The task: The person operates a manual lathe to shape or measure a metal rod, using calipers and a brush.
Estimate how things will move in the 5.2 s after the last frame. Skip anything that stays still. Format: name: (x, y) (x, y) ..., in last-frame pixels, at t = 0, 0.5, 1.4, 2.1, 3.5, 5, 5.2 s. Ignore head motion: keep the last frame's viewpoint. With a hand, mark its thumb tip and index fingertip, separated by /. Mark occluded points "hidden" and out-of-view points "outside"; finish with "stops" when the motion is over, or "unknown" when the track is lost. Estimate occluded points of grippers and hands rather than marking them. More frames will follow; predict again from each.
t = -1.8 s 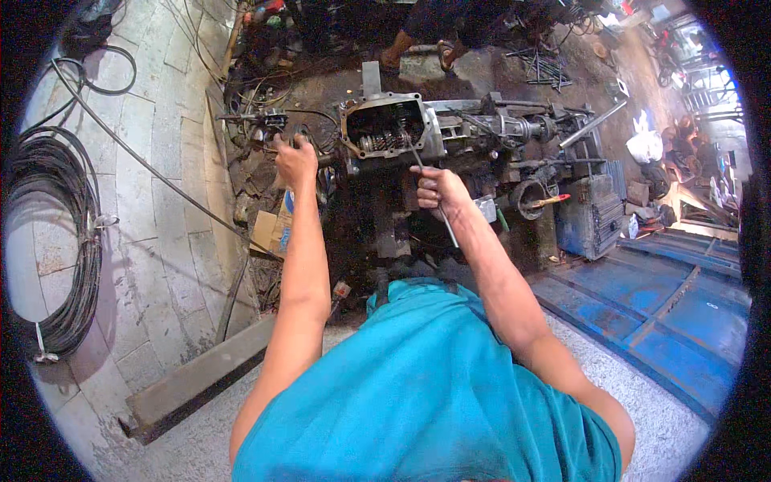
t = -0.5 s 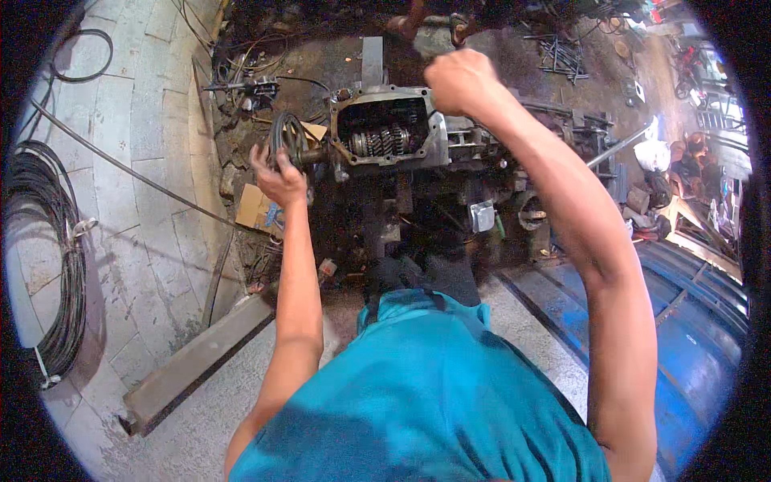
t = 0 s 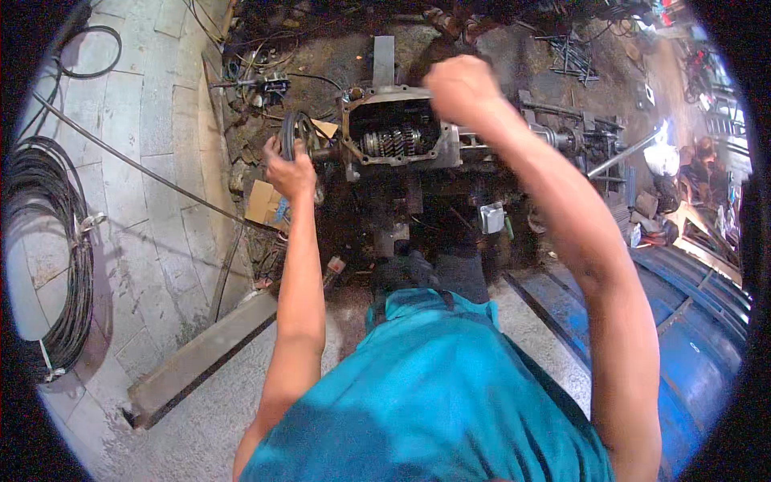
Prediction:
thin metal rod: (464, 96) (465, 101) (505, 115) (511, 113) (503, 120) (464, 99) (488, 97)
left hand: (298, 139)/(274, 138) (298, 84)/(267, 96) (290, 165)/(280, 166) (292, 120)/(279, 131) (293, 125)/(284, 138) stops
right hand: (454, 96)/(457, 97) (447, 96)/(446, 94) (475, 119)/(478, 117) (483, 123)/(486, 117) (462, 115)/(464, 117) (451, 97)/(453, 94) (460, 95)/(462, 92)

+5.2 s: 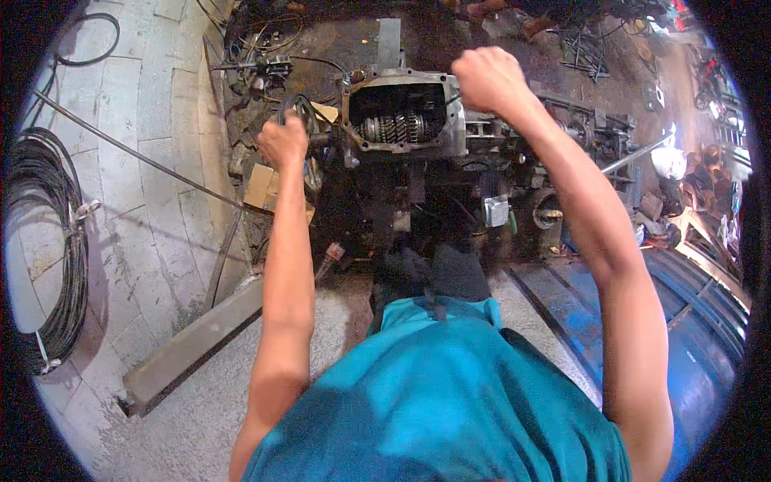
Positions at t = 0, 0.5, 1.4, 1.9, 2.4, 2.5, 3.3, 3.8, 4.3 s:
thin metal rod: (496, 87) (508, 81) (614, 229) (606, 165) stops
green switch lever: (513, 221) (513, 221) (513, 221) (502, 216) (503, 214) (507, 212) (498, 208) (498, 207) (488, 204)
left hand: (289, 112)/(279, 127) (290, 106)/(279, 122) (484, 226)/(481, 223) (508, 211)/(494, 208) (504, 213)/(490, 208) (509, 213)/(497, 207) (509, 207)/(492, 195) (502, 206)/(489, 192) (484, 203)/(480, 203)
right hand: (467, 83)/(469, 80) (478, 94)/(479, 89) (612, 233)/(607, 235) (596, 191)/(596, 181) (593, 192)/(598, 179) (597, 196)/(602, 183) (619, 156)/(623, 135) (625, 148)/(627, 125) (627, 153)/(630, 125)

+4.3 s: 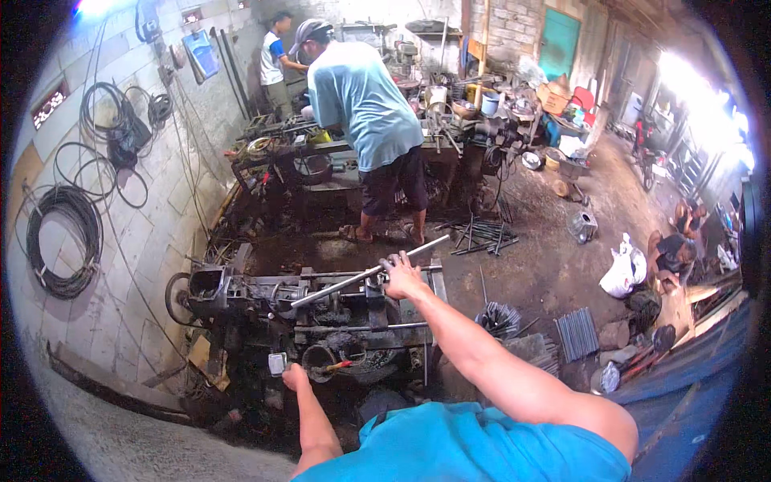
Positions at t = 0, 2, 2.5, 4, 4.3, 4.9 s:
right hand: (386, 288)/(383, 260) (403, 266)/(402, 255) (403, 267)/(402, 255) (410, 268)/(411, 255) stops

